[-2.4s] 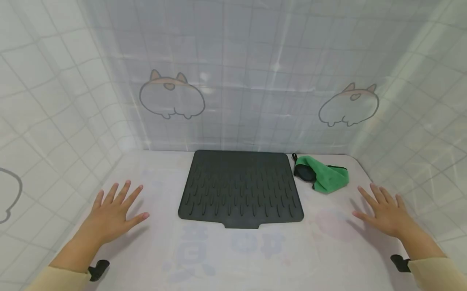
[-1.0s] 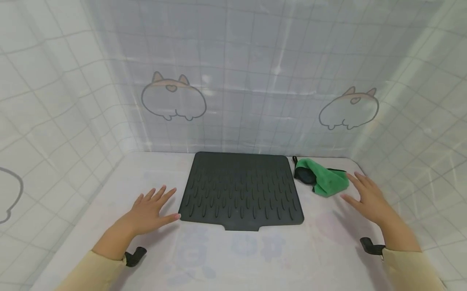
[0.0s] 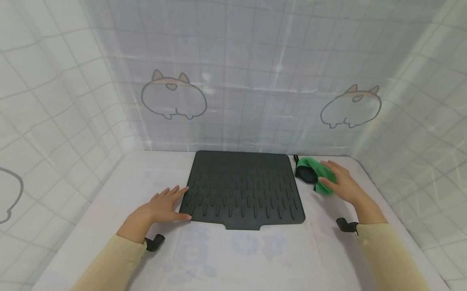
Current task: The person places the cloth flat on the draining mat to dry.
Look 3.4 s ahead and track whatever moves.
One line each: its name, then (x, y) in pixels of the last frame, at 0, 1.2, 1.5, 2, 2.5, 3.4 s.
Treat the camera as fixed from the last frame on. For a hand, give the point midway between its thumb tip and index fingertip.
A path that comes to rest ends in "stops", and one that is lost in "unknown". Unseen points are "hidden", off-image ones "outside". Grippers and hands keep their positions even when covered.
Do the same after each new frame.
green cloth with black trim: (317, 173) (320, 175) (319, 176) (318, 176) (319, 172) (309, 160)
right hand: (316, 171) (308, 169) (311, 171) (313, 171) (319, 161) (312, 137)

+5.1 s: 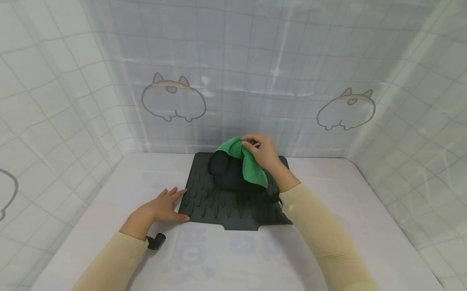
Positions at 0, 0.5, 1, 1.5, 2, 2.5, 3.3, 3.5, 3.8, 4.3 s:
green cloth with black trim: (239, 162) (238, 181) stops
right hand: (236, 142) (228, 171) (228, 173) (240, 163) (251, 162) (257, 163) (255, 169) (254, 171) (255, 171) (250, 171)

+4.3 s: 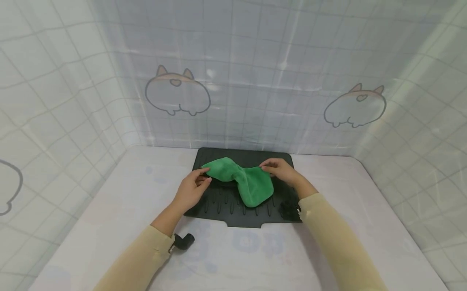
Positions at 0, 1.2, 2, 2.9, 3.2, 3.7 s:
green cloth with black trim: (240, 178) (241, 167) (244, 181) (246, 174) (248, 172) (246, 182)
left hand: (203, 175) (189, 158) (207, 182) (209, 176) (208, 175) (211, 189)
right hand: (255, 168) (277, 149) (275, 166) (276, 163) (281, 161) (279, 180)

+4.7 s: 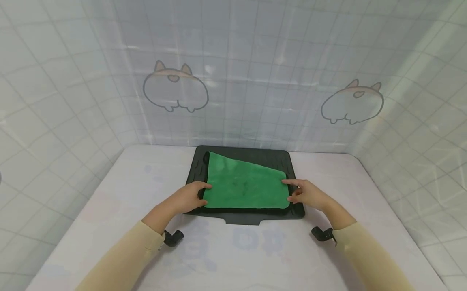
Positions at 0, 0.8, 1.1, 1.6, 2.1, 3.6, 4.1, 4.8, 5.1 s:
left hand: (202, 196) (201, 195) (202, 180) (206, 172) (202, 171) (202, 167) (203, 180) (204, 172) (205, 164)
right hand: (279, 191) (277, 190) (277, 177) (273, 174) (277, 171) (273, 172) (276, 183) (273, 175) (275, 169)

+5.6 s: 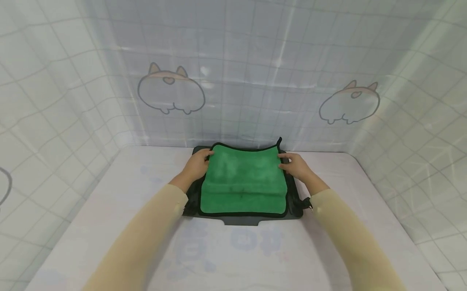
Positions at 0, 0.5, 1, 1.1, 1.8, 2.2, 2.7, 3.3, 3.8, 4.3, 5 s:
left hand: (204, 157) (206, 162) (205, 161) (205, 160) (206, 163) (208, 165) (208, 179) (205, 182) (205, 182) (217, 190) (216, 202)
right hand: (272, 161) (269, 164) (269, 162) (269, 161) (268, 162) (268, 164) (269, 174) (273, 183) (273, 183) (253, 192) (256, 205)

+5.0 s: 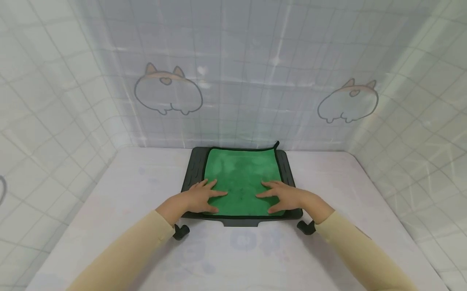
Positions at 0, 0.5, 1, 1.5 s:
left hand: (216, 203) (219, 173) (229, 165) (228, 166)
right hand: (256, 206) (252, 172) (244, 164) (246, 163)

